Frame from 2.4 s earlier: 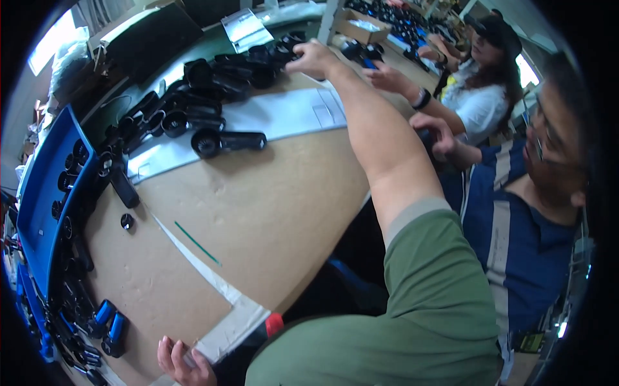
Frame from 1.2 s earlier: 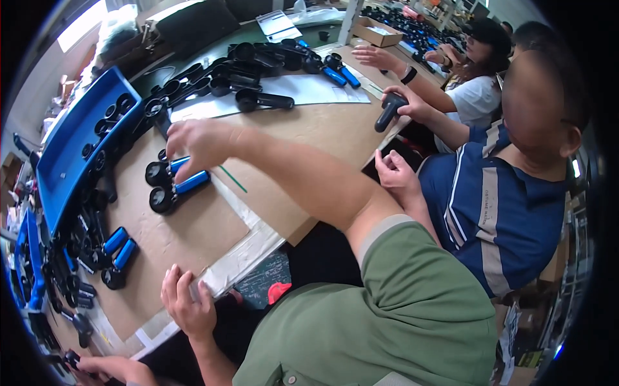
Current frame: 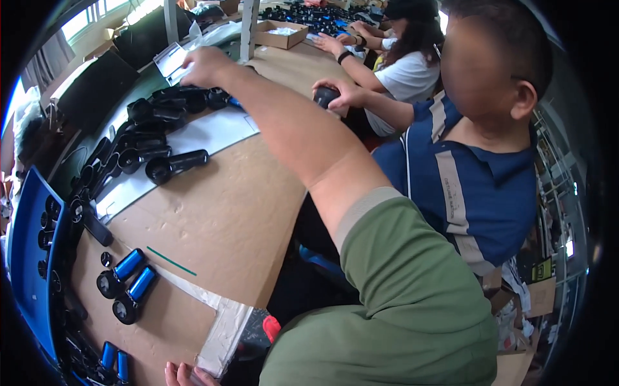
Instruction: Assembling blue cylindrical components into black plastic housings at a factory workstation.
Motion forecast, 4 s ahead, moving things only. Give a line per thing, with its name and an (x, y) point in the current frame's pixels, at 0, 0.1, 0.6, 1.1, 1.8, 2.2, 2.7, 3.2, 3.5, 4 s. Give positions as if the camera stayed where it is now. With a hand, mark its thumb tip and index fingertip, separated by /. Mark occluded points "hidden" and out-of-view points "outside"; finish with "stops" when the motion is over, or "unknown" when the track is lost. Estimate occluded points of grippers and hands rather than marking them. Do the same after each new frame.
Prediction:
open black fan housing with blue battery: (133, 295) (133, 295) (133, 295) (133, 295) (142, 291) (142, 295) (137, 308) stops
open black fan housing with blue battery: (119, 274) (119, 274) (119, 274) (119, 274) (115, 281) (107, 281) stops
left hand: (192, 368)/(182, 364) (192, 368)/(183, 364) (194, 370)/(184, 365) (172, 353)/(141, 344) (151, 313)/(121, 300) (151, 315)/(125, 300) (139, 324)/(123, 308) stops
right hand: (182, 86)/(185, 72) (146, 114)/(147, 100) (123, 247)/(124, 247) (135, 232)/(133, 224) (136, 266)/(124, 256) (126, 263)/(113, 252) (155, 303)/(140, 287) (156, 301)/(141, 289) (156, 301)/(140, 289) (155, 297)/(136, 287)

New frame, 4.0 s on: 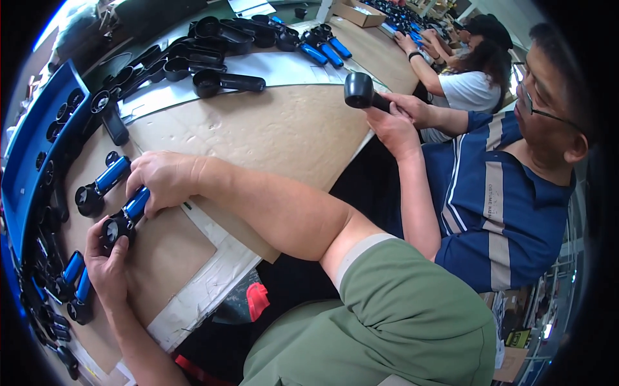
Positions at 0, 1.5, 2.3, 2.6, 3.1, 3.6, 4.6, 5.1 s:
open black fan housing with blue battery: (127, 217) (141, 216) (139, 219) (140, 219) (140, 220) (143, 235) (146, 234) (146, 231)
black fan cover with round grille: (227, 82) (227, 82) (227, 82) (227, 82) (227, 82) (227, 82) (205, 97) (158, 159)
left hand: (121, 240)/(108, 220) (136, 241)/(120, 218) (136, 240)/(121, 216) (136, 240)/(122, 217) (136, 237)/(120, 212) (147, 249)/(136, 229) stops
right hand: (150, 216)/(134, 199) (168, 218)/(142, 198) (163, 222)/(138, 220) (164, 220)/(138, 220) (169, 215)/(141, 218) (167, 232)/(137, 238) (216, 116)/(210, 102) (163, 175)/(159, 172)

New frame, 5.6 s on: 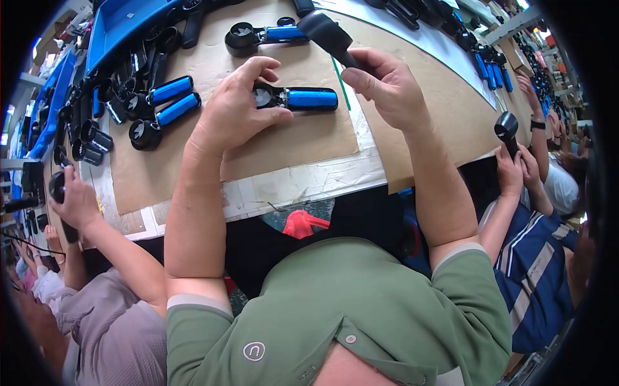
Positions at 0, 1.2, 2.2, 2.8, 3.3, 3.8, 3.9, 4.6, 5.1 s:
black fan cover with round grille: (341, 52) (285, 93) (287, 101) (289, 100) (287, 98) (287, 98) (288, 98) (285, 97) (283, 97)
left hand: (283, 117)/(277, 70) (268, 119)/(274, 71) (265, 129)/(274, 82) (263, 113)/(268, 91) (258, 112)/(264, 90) (257, 112)/(263, 90) (258, 111)/(264, 89) stops
right hand: (343, 74)/(335, 63) (296, 111)/(287, 84) (309, 115)/(302, 89) (305, 113)/(299, 89) (302, 113)/(293, 85) (303, 109)/(297, 87) (303, 107)/(299, 87) (293, 108)/(306, 93) (295, 104)/(307, 90)

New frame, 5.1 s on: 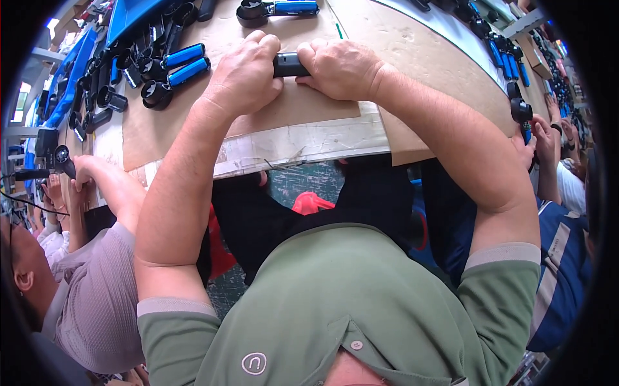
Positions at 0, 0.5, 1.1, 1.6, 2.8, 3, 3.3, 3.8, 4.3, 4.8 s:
open black fan housing with blue battery: (289, 70) (292, 69) (291, 68) (293, 67) (307, 54) (306, 53) (308, 53) (297, 46) (281, 44) (281, 43)
black fan cover with round grille: (289, 64) (292, 62) (290, 61) (292, 60) (306, 49) (305, 48) (307, 48) (296, 41) (281, 38) (281, 37)
left hand: (267, 74)/(270, 55) (267, 73)/(271, 56) (275, 71)/(274, 55) (271, 72)/(275, 55) (286, 71)/(286, 57) (285, 73)/(288, 58) (284, 77)/(287, 58) (290, 73)/(292, 56) (277, 66)/(286, 42) (275, 68)/(276, 43)
right hand: (301, 71)/(313, 59) (302, 75)/(313, 61) (288, 75)/(306, 65) (304, 77)/(311, 61) (315, 52)/(311, 44) (316, 50)/(311, 42) (323, 46)/(316, 38) (308, 31)/(300, 26) (300, 22)/(292, 18) (299, 38)/(295, 24)

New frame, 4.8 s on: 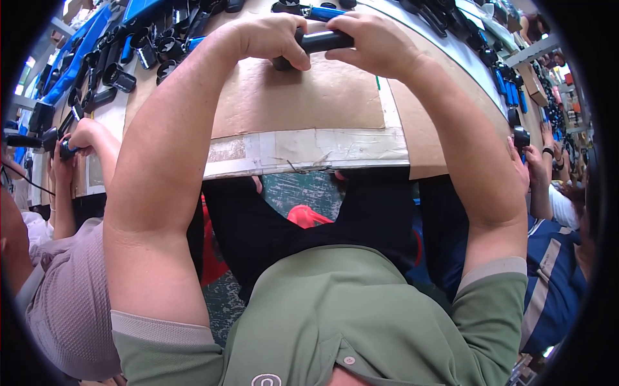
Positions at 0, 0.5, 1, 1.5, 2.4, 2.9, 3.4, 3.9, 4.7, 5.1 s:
open black fan housing with blue battery: (311, 46) (319, 50) (316, 55) (322, 53) (325, 53) (326, 55) (328, 60) (334, 63) (328, 65) (323, 54)
black fan cover with round grille: (312, 41) (319, 44) (316, 50) (323, 48) (326, 50) (327, 51) (329, 56) (335, 61) (330, 62) (324, 50)
left hand: (303, 70)/(305, 46) (301, 77)/(306, 48) (297, 71)/(307, 40) (321, 51)/(309, 32) (327, 53)/(316, 31) (333, 73)/(316, 30) (329, 75)/(318, 32) (327, 78)/(322, 34) (322, 76)/(319, 35) (318, 11)/(315, 18)
right hand: (330, 45)/(328, 31) (339, 54)/(347, 47) (338, 64)/(348, 59) (337, 64)/(352, 67) (339, 67)/(349, 68) (336, 70)/(345, 71) (341, 62)/(347, 79) (319, 55)/(328, 75) (315, 54)/(327, 80) (324, 63)/(349, 61)

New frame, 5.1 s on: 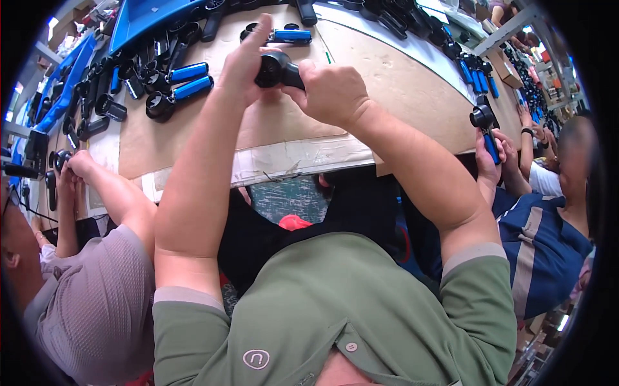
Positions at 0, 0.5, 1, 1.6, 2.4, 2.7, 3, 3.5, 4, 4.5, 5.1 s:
open black fan housing with blue battery: (288, 74) (298, 96) (297, 94) (310, 93) (276, 130) (280, 136) (282, 137) (279, 120) (292, 122) (285, 85) (287, 84)
black fan cover with round grille: (289, 70) (299, 93) (298, 92) (311, 89) (278, 128) (282, 134) (284, 135) (282, 118) (294, 119) (287, 85) (289, 84)
left hand: (280, 36)/(279, 41) (281, 53)/(293, 48) (298, 51)/(306, 50) (310, 93)/(295, 59) (250, 75)/(279, 82) (267, 84)/(286, 89) (272, 89)/(287, 89) (248, 76)/(266, 70) (280, 89)/(281, 76) (247, 42)/(275, 48) (247, 45)/(282, 46)
right hand: (290, 82)/(312, 77) (320, 75)/(302, 108) (306, 88)/(300, 122) (311, 101)/(327, 87) (268, 114)/(288, 118) (273, 123)/(293, 125) (275, 126)/(291, 127) (290, 117)/(283, 132) (291, 104)/(284, 131) (294, 89)/(284, 93) (292, 83)/(284, 87)

